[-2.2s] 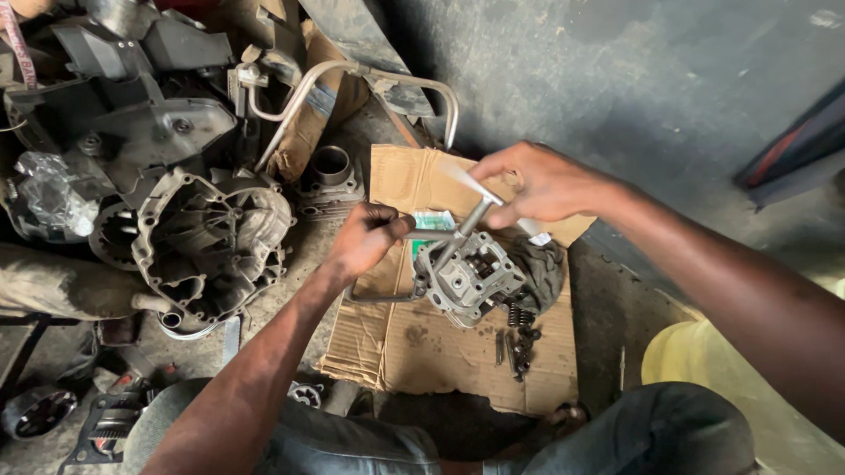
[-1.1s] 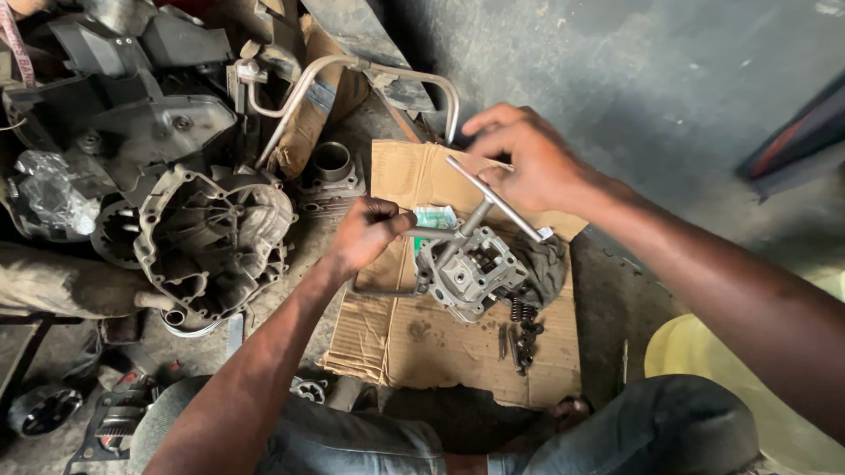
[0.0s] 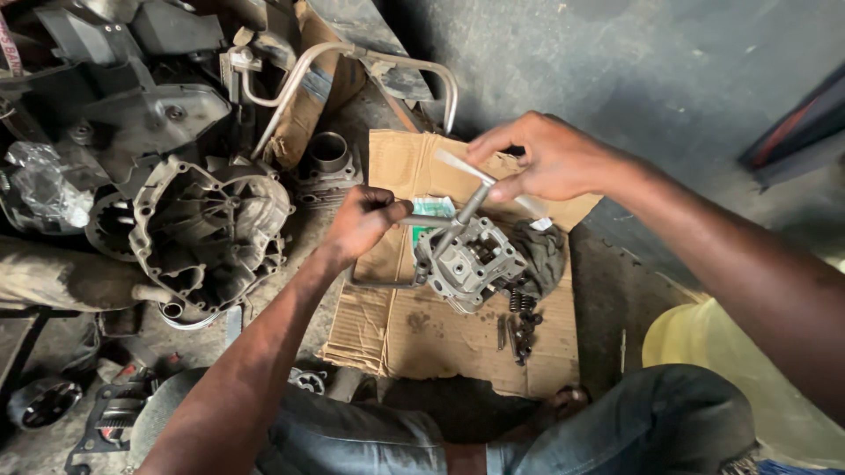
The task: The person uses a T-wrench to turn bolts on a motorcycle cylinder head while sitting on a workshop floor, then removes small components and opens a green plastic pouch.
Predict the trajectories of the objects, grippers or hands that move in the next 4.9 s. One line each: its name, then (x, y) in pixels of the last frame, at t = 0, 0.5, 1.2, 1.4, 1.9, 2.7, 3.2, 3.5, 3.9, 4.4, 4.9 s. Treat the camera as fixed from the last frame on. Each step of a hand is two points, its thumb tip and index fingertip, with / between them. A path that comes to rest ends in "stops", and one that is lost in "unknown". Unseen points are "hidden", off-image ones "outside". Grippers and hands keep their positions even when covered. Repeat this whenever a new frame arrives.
metal T-handle wrench with C-shaped frame: (457, 223) (454, 224) (452, 227) (451, 225) (450, 228) (456, 242) (455, 232) (454, 236) (457, 235) (446, 217) (455, 233)
left hand: (408, 205)/(404, 219) (402, 205)/(397, 216) (400, 210)/(393, 225) (400, 210)/(393, 224) (397, 211)/(387, 224) (405, 218)/(395, 228) (405, 214)/(389, 231) (406, 216)/(389, 231) (408, 214)/(390, 229) (395, 199)/(380, 201) (403, 211)/(397, 218)
right hand: (497, 198)/(472, 165) (500, 183)/(472, 175) (490, 169)/(474, 152) (494, 189)/(462, 186) (492, 181)/(476, 192) (493, 89)/(491, 143) (505, 95)/(501, 148) (487, 144)/(499, 191) (508, 100)/(503, 164) (517, 126)/(520, 165) (495, 84)/(481, 82)

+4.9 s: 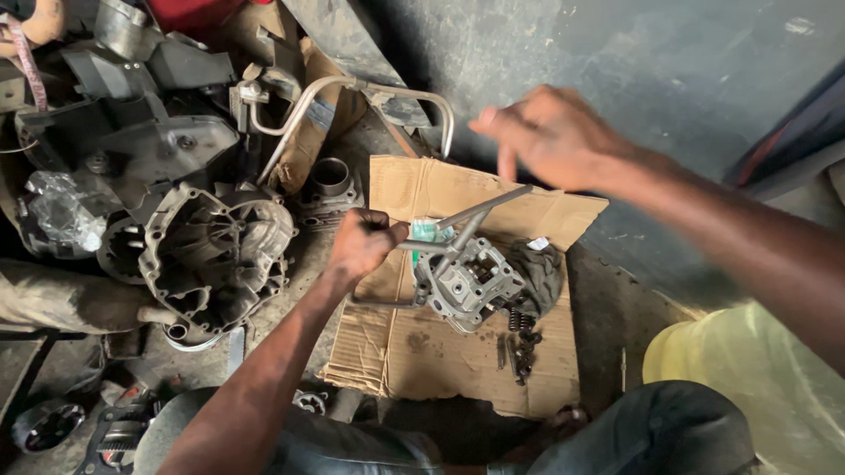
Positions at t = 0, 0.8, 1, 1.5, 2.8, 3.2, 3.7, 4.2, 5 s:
left hand: (403, 230)/(397, 236) (403, 229)/(390, 247) (398, 228)/(394, 233) (399, 227)/(383, 246) (434, 239)/(429, 245) (435, 234)/(431, 237) (436, 235)/(428, 239) (437, 234)/(427, 241) (435, 228)/(423, 237)
right hand: (484, 109)/(473, 107) (501, 108)/(487, 169) (482, 152)/(484, 211) (486, 145)/(479, 191) (506, 227)/(478, 216) (499, 215)/(473, 212) (505, 212)/(492, 215) (506, 188)/(489, 202) (500, 210)/(473, 193)

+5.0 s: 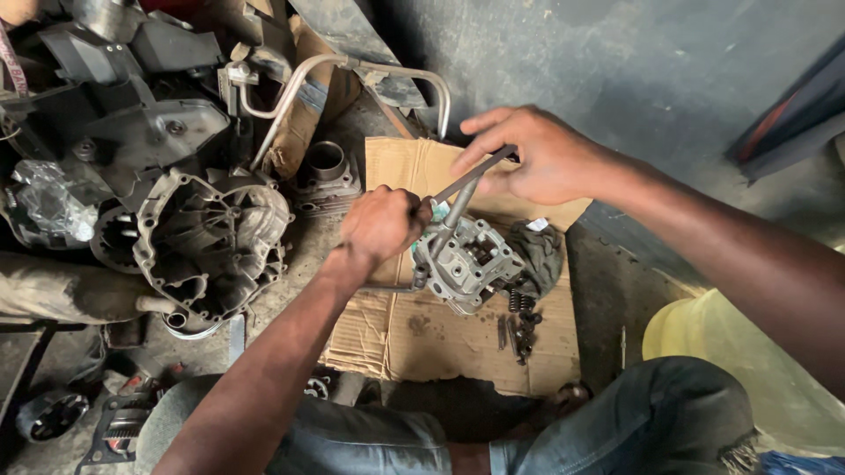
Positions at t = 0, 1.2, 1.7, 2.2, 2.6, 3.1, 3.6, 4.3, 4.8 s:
right hand: (493, 187)/(464, 170) (488, 173)/(479, 182) (486, 168)/(475, 180) (484, 160)/(481, 172) (458, 183)/(500, 115) (483, 145)/(467, 107) (457, 145)/(469, 139) (455, 97)/(467, 143) (452, 117)/(466, 153)

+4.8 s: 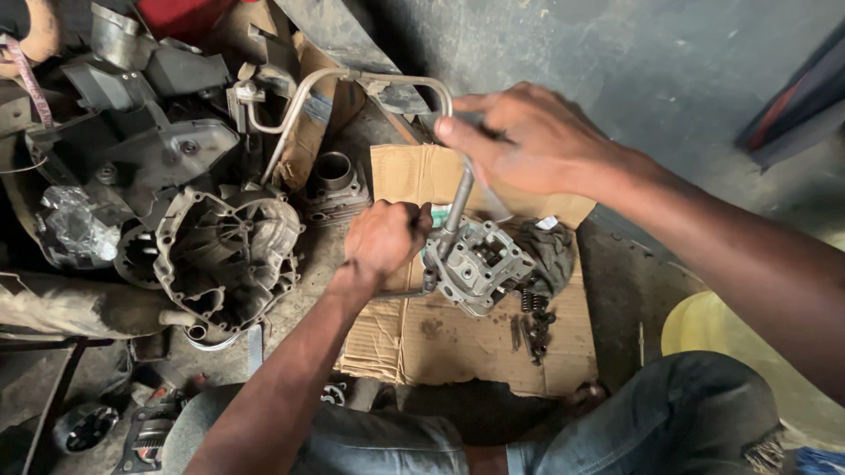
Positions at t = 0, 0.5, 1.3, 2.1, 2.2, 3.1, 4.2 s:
metal T-handle wrench with C-shaped frame: (448, 235) (445, 238) (448, 235) (443, 230) (443, 229) (445, 225) (417, 212)
left hand: (428, 219)/(419, 221) (422, 219)/(415, 232) (428, 215)/(420, 224) (423, 207)/(413, 223) (422, 206)/(413, 223) (425, 203)/(411, 220) (399, 193)/(391, 210)
right hand: (451, 126)/(469, 160) (442, 126)/(454, 171) (461, 116)/(475, 132) (456, 152)/(492, 183) (469, 135)/(495, 164) (454, 138)/(458, 119) (407, 104)/(431, 74)

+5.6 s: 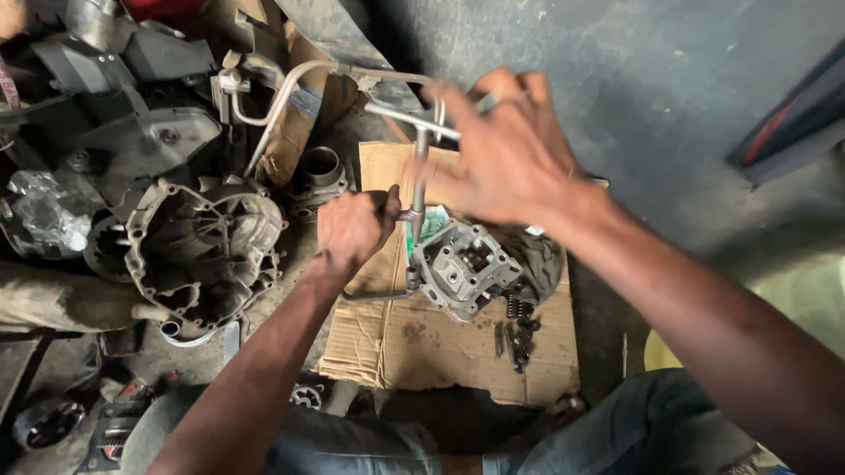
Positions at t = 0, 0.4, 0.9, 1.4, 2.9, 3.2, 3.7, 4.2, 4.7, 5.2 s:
metal T-handle wrench with C-shaped frame: (416, 215) (418, 234) (424, 219) (399, 202) (315, 221) stops
aluminium motorcycle cylinder head: (467, 269) (467, 269) (467, 269) (467, 269) (467, 269) (491, 276) (488, 266) (494, 263) (470, 275) (446, 261)
dirty grey rag: (537, 263) (537, 263) (537, 263) (537, 263) (537, 263) (537, 263) (565, 254) (634, 220) (550, 229) (528, 211)
left hand: (399, 194)/(387, 210) (399, 208)/(397, 206) (408, 195)/(399, 212) (384, 181)/(370, 203) (415, 276)/(396, 249) (463, 317)/(434, 246) (483, 297)/(453, 228) (455, 240)/(462, 248) (408, 257)/(450, 257) (394, 253)/(428, 244)
right hand: (406, 151)/(426, 68) (356, 211)/(353, 94) (361, 139)/(420, 145) (441, 146)/(466, 153) (522, 285)/(528, 268) (538, 287)/(532, 252) (543, 268)/(552, 234) (586, 221)/(588, 212) (486, 251)/(478, 238) (495, 233)/(499, 208)

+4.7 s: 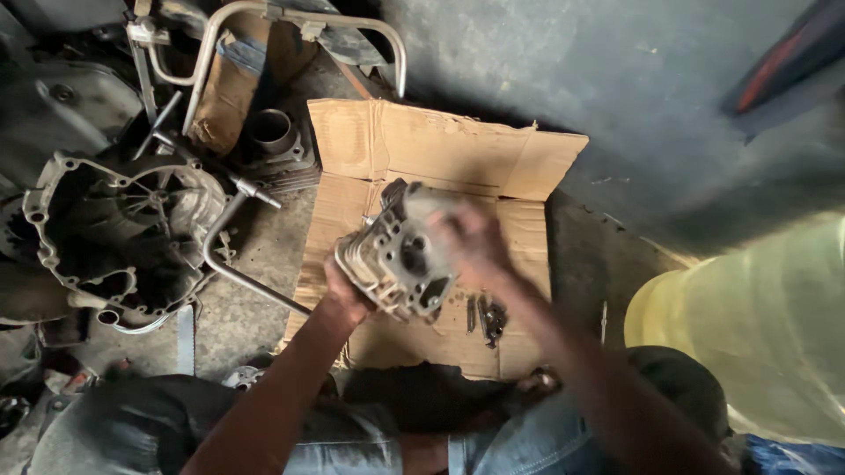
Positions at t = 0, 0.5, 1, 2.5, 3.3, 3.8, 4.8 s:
aluminium motorcycle cylinder head: (400, 253) (383, 236) (364, 242) (360, 245) (355, 257) (394, 259) (404, 270)
dirty grey rag: (433, 208) (422, 183) (451, 183) (532, 293) stops
green and white plastic pouch: hidden hidden (407, 268) (422, 272) (406, 272) (476, 228) (521, 212)
left hand: (346, 231)/(393, 229) (335, 226)/(374, 214) (329, 213)/(377, 202) (299, 222)/(329, 212) (301, 230)/(324, 224) (344, 230)/(371, 227) (362, 242)/(382, 232)
right hand: (429, 221)/(422, 206) (438, 200)/(440, 171) (472, 186)/(476, 164) (477, 260)/(479, 244) (419, 255)/(431, 244) (489, 212)/(496, 201) (546, 194)/(549, 190)

